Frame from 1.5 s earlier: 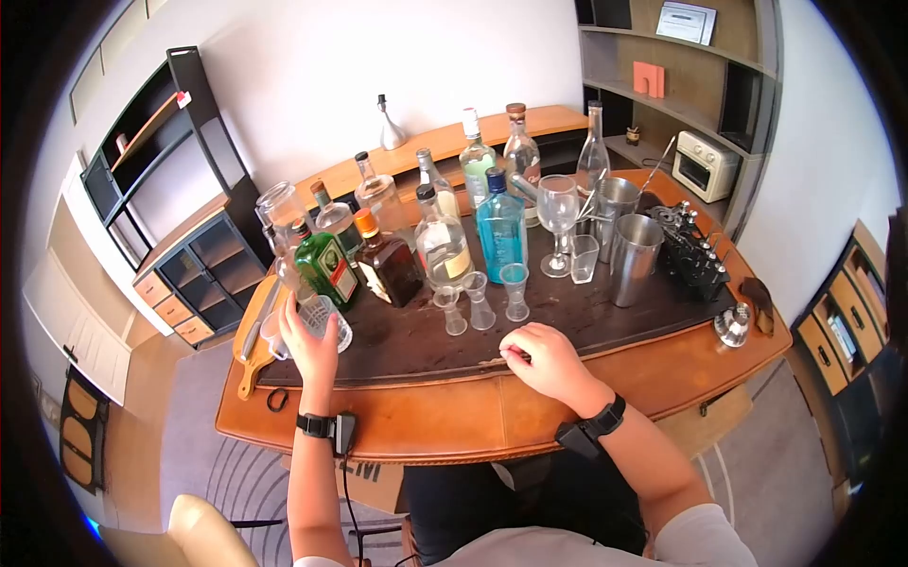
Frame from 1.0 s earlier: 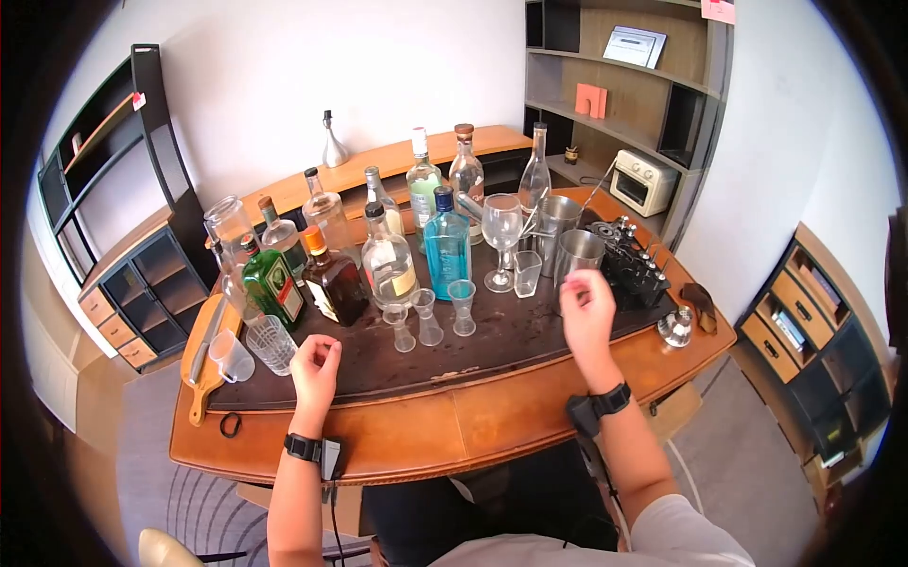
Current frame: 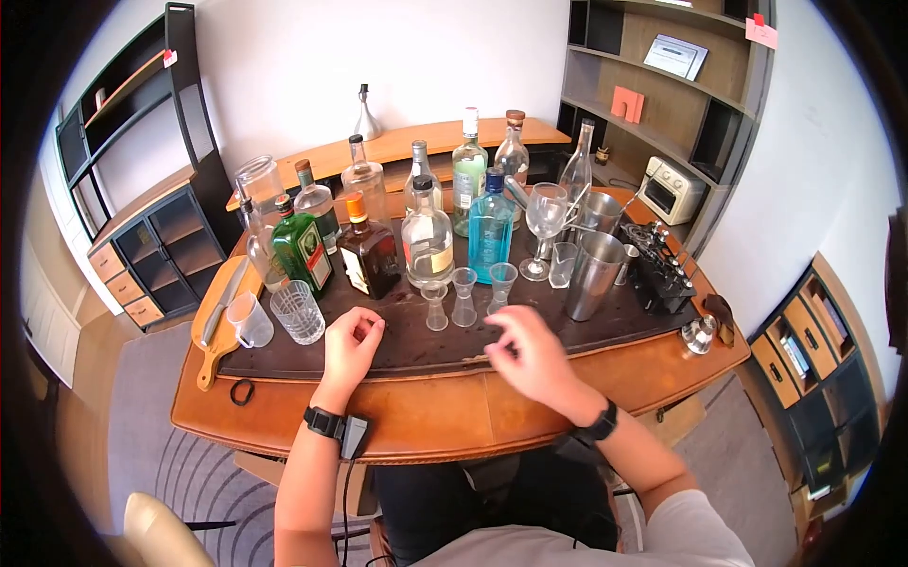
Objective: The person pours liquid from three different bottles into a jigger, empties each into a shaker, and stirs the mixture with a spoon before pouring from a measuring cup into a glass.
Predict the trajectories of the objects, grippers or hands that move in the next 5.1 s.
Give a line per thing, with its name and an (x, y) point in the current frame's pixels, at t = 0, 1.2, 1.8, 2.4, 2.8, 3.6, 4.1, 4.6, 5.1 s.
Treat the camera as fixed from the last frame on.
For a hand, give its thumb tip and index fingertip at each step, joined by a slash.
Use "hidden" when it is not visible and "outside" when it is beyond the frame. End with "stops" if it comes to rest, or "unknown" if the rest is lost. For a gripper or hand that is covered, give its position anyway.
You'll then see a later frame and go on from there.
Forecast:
clear bottle with metal pour spout: (264, 252) (264, 252) (256, 250) (218, 208) (327, 317) (314, 322) (312, 305) (306, 303) (308, 325)
clear plastic jigger: (464, 296) (474, 312) (474, 321) (474, 323) (465, 332) (453, 335) (454, 335) (458, 334) (462, 335)
left hand: (380, 323)/(377, 324) (241, 227)/(240, 230) (264, 222)/(254, 226) (207, 171)/(196, 168) (354, 323)/(340, 297) (369, 332)/(368, 309) (375, 322)/(375, 299) (370, 319)/(368, 299) (371, 326)/(368, 309)
right hand: (492, 350)/(492, 323) (476, 344)/(463, 322) (479, 349)/(466, 330) (478, 351)/(466, 332) (472, 361)/(458, 345) (475, 365)/(461, 355) stops

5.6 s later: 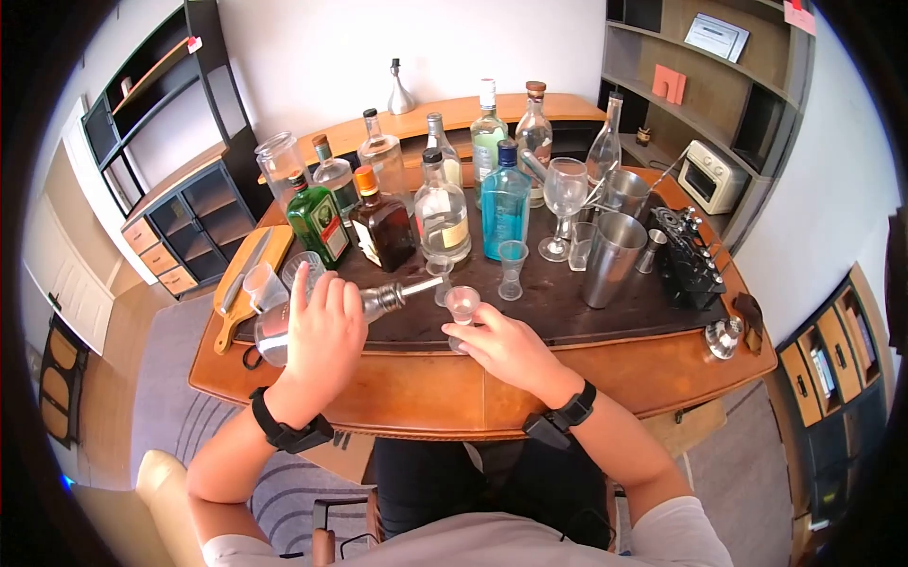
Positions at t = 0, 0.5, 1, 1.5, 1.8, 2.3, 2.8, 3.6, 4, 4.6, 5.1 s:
clear bottle with metal pour spout: (315, 323) (235, 203) (272, 224) (279, 230) stops
clear plastic jigger: (463, 315) (462, 315) (462, 314) (463, 314) (464, 313) (477, 298) (572, 264) (637, 215) (636, 210) (555, 263) (497, 304)
left hand: (351, 312)/(347, 298) (219, 154)/(215, 163) (267, 192)/(252, 198) (288, 206)/(272, 211) (266, 189)/(254, 182) (396, 282)/(387, 280) (400, 296)/(391, 292) (400, 297)/(390, 289) (400, 297)/(390, 289) (400, 297)/(389, 289) (369, 266)/(364, 266)
right hand: (466, 349)/(450, 332) (466, 347)/(452, 331) (467, 347)/(452, 331) (469, 346)/(455, 330) (469, 348)/(454, 331) (481, 335)/(464, 315) (565, 298)/(554, 269) (666, 213)/(641, 206) (669, 213)/(638, 208) (571, 259)/(561, 235) (496, 336)/(488, 311)

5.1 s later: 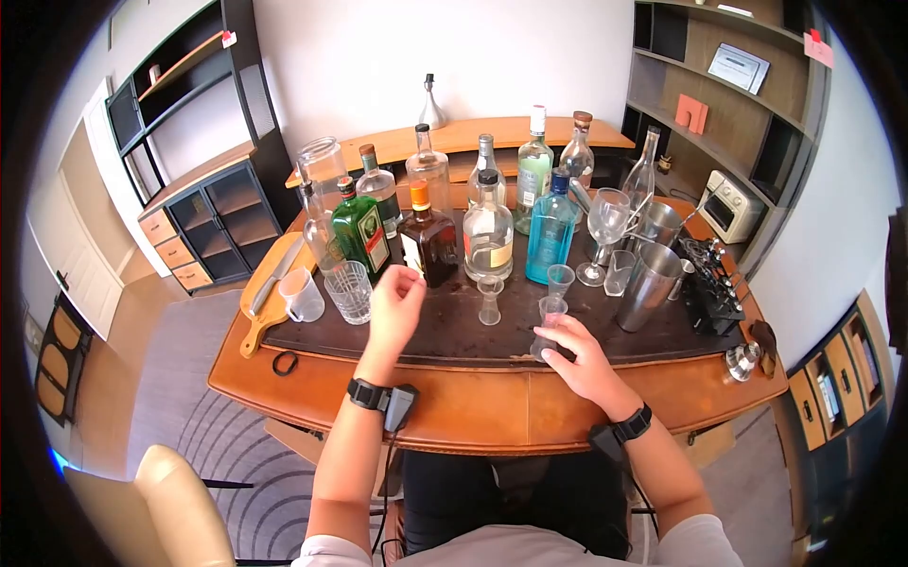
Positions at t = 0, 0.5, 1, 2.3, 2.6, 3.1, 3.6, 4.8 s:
square brown liqueur bottle: (428, 244) (428, 244) (428, 244) (423, 266) (444, 350) (480, 355) (473, 357) (440, 338)
orange bottle cap: (418, 191) (418, 191) (418, 191) (388, 198) (418, 273) (461, 292) (517, 317) (616, 347)
left hand: (421, 281)/(415, 280) (466, 287)/(461, 288) (410, 183)/(400, 190) (441, 267)/(381, 220) (466, 357)/(394, 290) (497, 371)/(459, 319) (496, 397)/(452, 306) (449, 361)/(440, 303)
right hand: (545, 355)/(537, 331) (550, 355)/(542, 333) (554, 352)/(547, 337) (553, 355)/(548, 337) (569, 342)/(575, 338) (502, 307)/(520, 296) (503, 347)/(499, 299) (545, 360)/(542, 329)

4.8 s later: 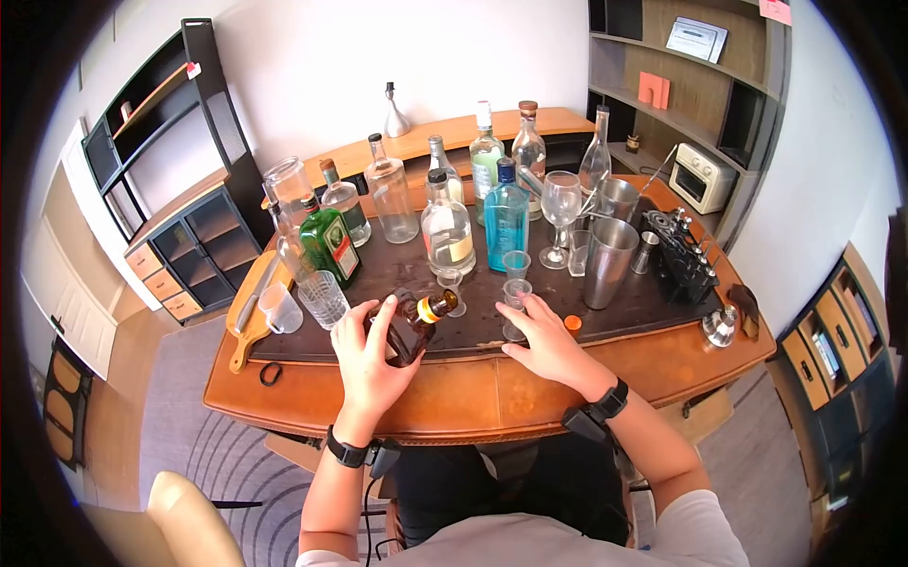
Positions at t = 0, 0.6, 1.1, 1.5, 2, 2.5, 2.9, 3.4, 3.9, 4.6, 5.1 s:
square brown liqueur bottle: (399, 330) (368, 322) (361, 317) (361, 314) (362, 312) (362, 311) (362, 311) (389, 328) (395, 295) stops
clear plastic jigger: (516, 308) (476, 333) (474, 336) (472, 338) (472, 340) (471, 341) (472, 341) (476, 336) (512, 302) (594, 228) (623, 204)
left hand: (412, 353)/(391, 297) (392, 347)/(417, 311) (378, 345)/(417, 314) (381, 343)/(423, 317) (387, 342)/(425, 317) (385, 342)/(427, 312) (382, 342)/(425, 315) (396, 350)/(413, 307) (412, 294)/(370, 253) (412, 301)/(370, 261) (412, 305)/(369, 266)
right hand: (508, 344)/(501, 314) (484, 363)/(469, 348) (481, 366)/(465, 351) (479, 367)/(465, 354) (478, 370)/(464, 355) (479, 373)/(463, 357) (477, 373)/(463, 357) (483, 366)/(467, 350) (517, 331)/(498, 313) (621, 219)/(605, 202) (645, 202)/(623, 193)

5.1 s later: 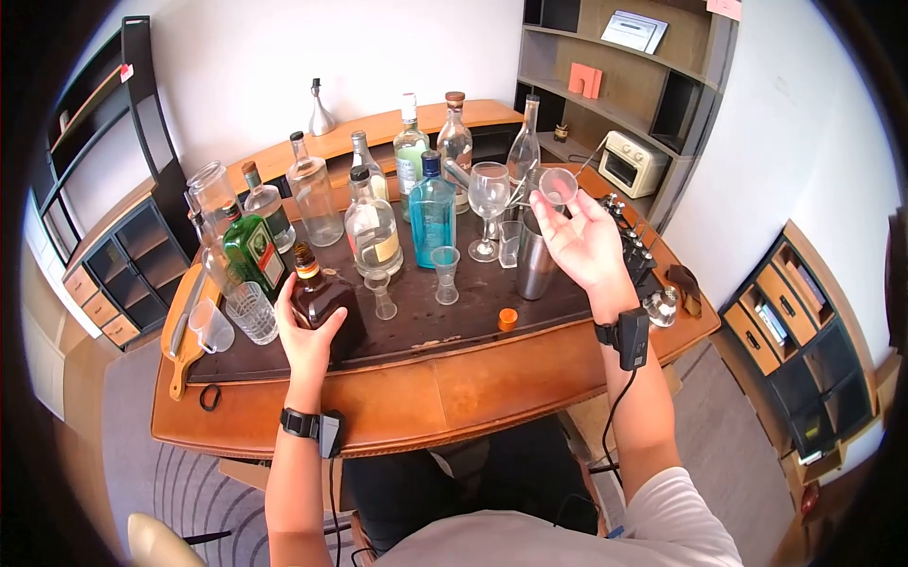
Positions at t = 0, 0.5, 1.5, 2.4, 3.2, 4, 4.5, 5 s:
square brown liqueur bottle: (325, 310) (326, 311) (324, 308) (323, 296) (306, 296) stops
clear plastic jigger: (555, 193) (463, 293) stops
clear plastic jigger: (382, 296) (382, 296) (376, 300) (402, 310) stops
left hand: (341, 312)/(294, 274) (341, 312)/(294, 276) (340, 320)/(279, 278) (331, 320)/(299, 284) (309, 318)/(311, 290) (301, 321)/(322, 291) stops
right hand: (578, 190)/(555, 182) (453, 321)/(449, 294) (379, 324)/(373, 291) (412, 339)/(396, 328) (418, 338)/(400, 328) (417, 340)/(400, 332) stops

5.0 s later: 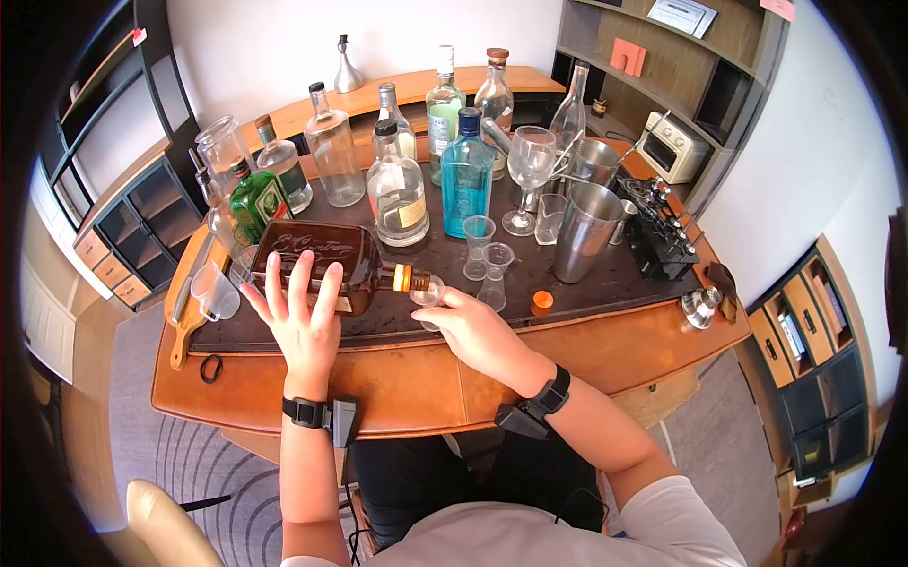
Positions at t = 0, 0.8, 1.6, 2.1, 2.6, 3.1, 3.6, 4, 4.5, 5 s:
square brown liqueur bottle: (319, 265) (324, 268) (342, 270) (340, 268) (337, 261) stops
clear plastic jigger: (428, 296) (431, 293) (438, 287) (435, 288) (476, 242) (575, 220) (620, 168) (606, 175) stops
left hand: (311, 292)/(338, 263) (314, 293)/(333, 260) (346, 299)/(313, 248) (356, 296)/(298, 251) (353, 296)/(295, 254) stops
right hand: (443, 325)/(421, 316) (442, 320)/(423, 311) (448, 314)/(428, 302) (444, 315)/(425, 304) (482, 273)/(455, 257) (590, 210)/(574, 192) (644, 168)/(614, 163) (636, 176)/(608, 173) stops

